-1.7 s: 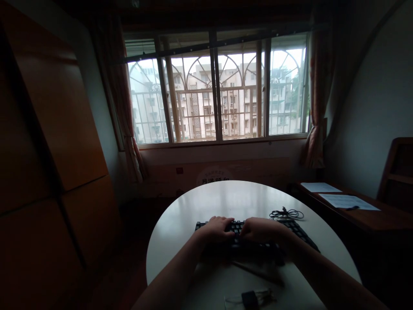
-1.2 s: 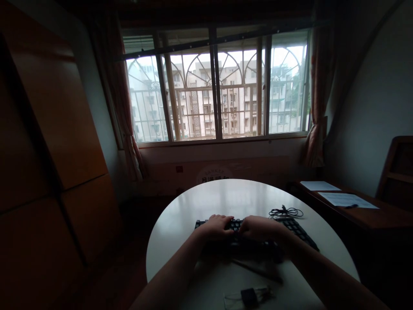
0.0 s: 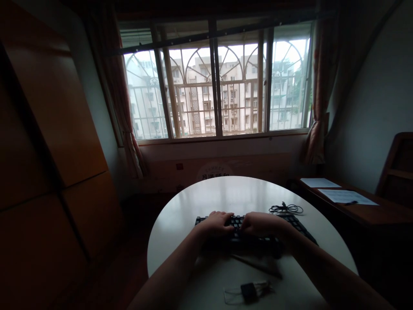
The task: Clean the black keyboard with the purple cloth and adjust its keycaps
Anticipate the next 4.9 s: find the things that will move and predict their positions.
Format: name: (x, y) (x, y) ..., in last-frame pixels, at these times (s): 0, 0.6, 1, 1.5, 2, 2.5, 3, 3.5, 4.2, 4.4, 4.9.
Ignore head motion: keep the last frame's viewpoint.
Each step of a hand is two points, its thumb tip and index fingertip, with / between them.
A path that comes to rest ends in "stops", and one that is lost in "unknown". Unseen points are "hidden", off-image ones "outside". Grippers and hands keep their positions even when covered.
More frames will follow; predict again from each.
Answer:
right hand: (246, 233)/(243, 238) (245, 231)/(243, 237) (245, 231)/(242, 236) (244, 231)/(242, 236) (243, 231)/(242, 236) (243, 229)/(239, 233) (244, 231)/(241, 234) (245, 230)/(242, 235) (245, 229)/(241, 232) stops

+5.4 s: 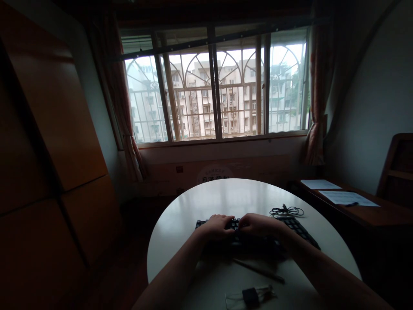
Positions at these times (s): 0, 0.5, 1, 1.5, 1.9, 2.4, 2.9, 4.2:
right hand: (242, 231)/(239, 233) (242, 231)/(238, 233) (242, 231)/(238, 232) (242, 231)/(237, 232) (244, 234)/(241, 236) (246, 238)/(242, 240) (247, 237)/(244, 242) (246, 235)/(241, 239)

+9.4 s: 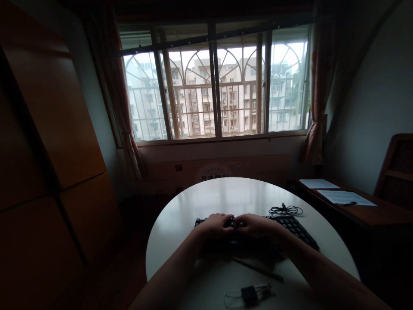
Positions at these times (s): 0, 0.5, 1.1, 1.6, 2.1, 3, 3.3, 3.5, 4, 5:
dark purple cloth: (240, 233) (240, 234) (240, 234) (240, 234) (240, 234) (243, 236) (247, 238) (246, 238) (250, 240) (252, 238)
right hand: (239, 231)/(235, 230) (238, 232)/(235, 231) (239, 231)/(235, 231) (239, 232)/(235, 230) (239, 232)/(234, 230) (241, 232)/(237, 233) (246, 235)/(242, 238) (244, 233)/(242, 237) (249, 235)/(245, 238) (249, 235)/(245, 236)

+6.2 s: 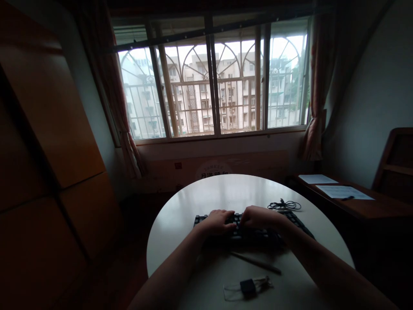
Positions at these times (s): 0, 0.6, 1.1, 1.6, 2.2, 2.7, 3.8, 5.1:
dark purple cloth: (249, 231) (259, 230) (257, 231) (256, 232) (261, 229) (257, 227) (248, 229) (253, 231)
right hand: (247, 225)/(241, 227) (256, 226)/(250, 226) (253, 228)/(247, 228) (253, 226)/(247, 227) (255, 218)/(252, 220) (256, 225)/(243, 214) (250, 227)/(242, 222) (249, 226)/(245, 224)

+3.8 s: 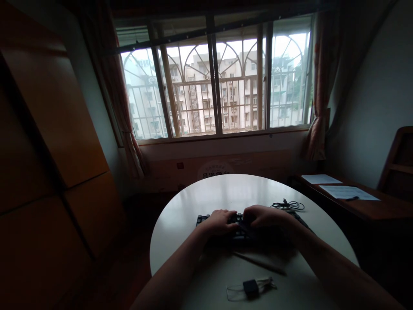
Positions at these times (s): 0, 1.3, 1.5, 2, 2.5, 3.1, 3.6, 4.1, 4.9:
dark purple cloth: (251, 228) (256, 231) (256, 230) (261, 230) (260, 230) (260, 229) (260, 230) (260, 230) (272, 230)
right hand: (253, 227)/(244, 221) (251, 226)/(248, 223) (253, 226)/(248, 223) (258, 227)/(253, 224) (256, 225)/(251, 222) (256, 224)/(252, 222) (255, 225)/(251, 222) (254, 226)/(250, 223) (268, 227)/(263, 223)

